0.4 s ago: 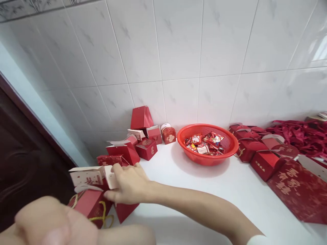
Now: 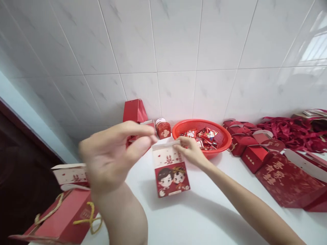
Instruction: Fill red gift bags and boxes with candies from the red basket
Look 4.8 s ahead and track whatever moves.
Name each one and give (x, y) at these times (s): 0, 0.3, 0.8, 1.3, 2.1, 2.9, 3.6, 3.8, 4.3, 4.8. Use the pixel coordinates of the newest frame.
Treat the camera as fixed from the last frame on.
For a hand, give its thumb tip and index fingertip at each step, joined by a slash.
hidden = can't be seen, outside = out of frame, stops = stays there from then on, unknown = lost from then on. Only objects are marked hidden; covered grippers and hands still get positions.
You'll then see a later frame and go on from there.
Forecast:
cream and red gift bag with cartoon couple: (171, 170) (196, 161) (197, 177) stops
right hand: (173, 147)/(174, 148) (199, 141)/(201, 147) (205, 139)/(202, 144) unknown

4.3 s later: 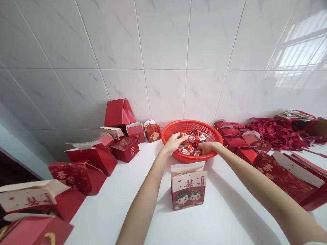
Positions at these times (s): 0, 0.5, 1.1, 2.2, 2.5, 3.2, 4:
orange and dark red wrapped candies: (185, 135) (183, 136) (184, 136) (181, 134) (179, 130) (183, 141) (187, 152)
red and white wrapped candies: hidden hidden (197, 144) (202, 135) (198, 158) hidden hidden
left hand: (191, 135)/(187, 138) (188, 133)/(185, 136) (185, 132)/(182, 135) (183, 129)/(180, 131) (181, 123)/(180, 125) (187, 134)/(187, 135) (191, 150)/(183, 154)
right hand: (201, 158)/(200, 155) (193, 144)/(196, 143) (193, 148)/(196, 147) (199, 133)/(199, 134) (197, 162)/(190, 154) (199, 167)/(197, 170) (195, 170)/(193, 168)

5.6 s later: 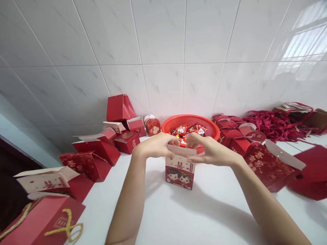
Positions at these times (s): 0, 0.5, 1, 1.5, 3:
cream and red gift bag with cartoon couple: (180, 167) (181, 166) (238, 171) (272, 170) (274, 167)
red cube gift box with gold emblem: (127, 142) (127, 142) (127, 142) (127, 142) (165, 178)
left hand: (173, 155)/(177, 151) (172, 153)/(173, 152) (181, 149)/(181, 143) (178, 148)/(179, 141) (181, 154)/(173, 153)
right hand: (188, 159)/(186, 147) (191, 157)/(189, 159) (253, 163)/(253, 168) (287, 162)/(295, 169) (181, 181)/(176, 176)

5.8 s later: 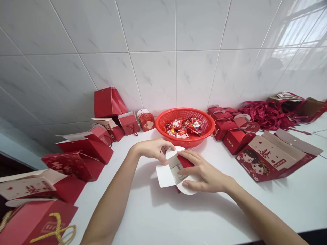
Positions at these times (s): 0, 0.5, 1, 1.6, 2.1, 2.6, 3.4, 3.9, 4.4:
red cube gift box with gold emblem: (179, 172) (183, 167) (183, 166) stops
left hand: (168, 164)/(175, 153) (169, 166)/(173, 153) (171, 162)/(172, 152) (177, 134)/(176, 134) (177, 142)/(181, 137) (187, 129)/(185, 126) (181, 117)/(181, 120) (179, 134)/(182, 133) (183, 140)/(185, 133)
right hand: (184, 186)/(178, 176) (190, 177)/(192, 154) (191, 175)/(195, 159) (200, 141)/(201, 148) (188, 129)/(185, 124) (186, 130)/(180, 126) (191, 117)/(191, 114) (188, 128)/(183, 126) (188, 129)/(188, 128)

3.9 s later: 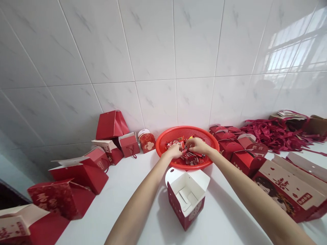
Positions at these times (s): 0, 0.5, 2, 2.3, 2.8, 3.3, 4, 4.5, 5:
small dark wrapped candies: hidden hidden hidden (185, 149) (184, 151) (184, 144) (183, 143) (181, 139) (180, 139)
left hand: (181, 156)/(184, 154) (186, 163)/(187, 155) (186, 166)/(193, 159) (184, 158)/(187, 151) (183, 160)/(186, 154) (188, 149)/(188, 148) (188, 148)/(183, 142) (186, 143)/(183, 141) (184, 141)/(182, 139)
right hand: (190, 149)/(185, 147) (190, 150)/(190, 149) (189, 138)/(190, 138) (199, 134)/(199, 134) (191, 149)/(193, 145) (186, 140)/(188, 140) (185, 140)/(184, 141) (187, 132)/(186, 140) (191, 156)/(187, 154)

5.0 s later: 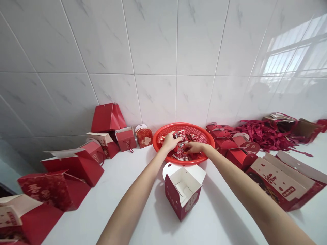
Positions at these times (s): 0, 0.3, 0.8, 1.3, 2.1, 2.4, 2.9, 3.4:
small dark wrapped candies: (179, 135) (177, 134) (173, 134) (171, 139) (185, 202) (185, 202) (185, 202) hidden
red candy packets with white print: hidden (190, 137) (191, 129) (186, 140) (190, 156) (176, 195) (176, 195) hidden
left hand: (181, 137)/(179, 135) (180, 135)/(179, 135) (183, 133)/(177, 136) (185, 141)/(180, 141) (179, 179)/(183, 167) (170, 187)/(175, 169) (170, 202)/(176, 174) (177, 184)/(183, 159)
right hand: (187, 152)/(184, 149) (187, 136)/(189, 138) (191, 132)/(191, 127) (189, 144)/(190, 141) (186, 155)/(187, 150) (183, 163)/(183, 161) (202, 179)/(204, 172) (195, 215)/(198, 200)

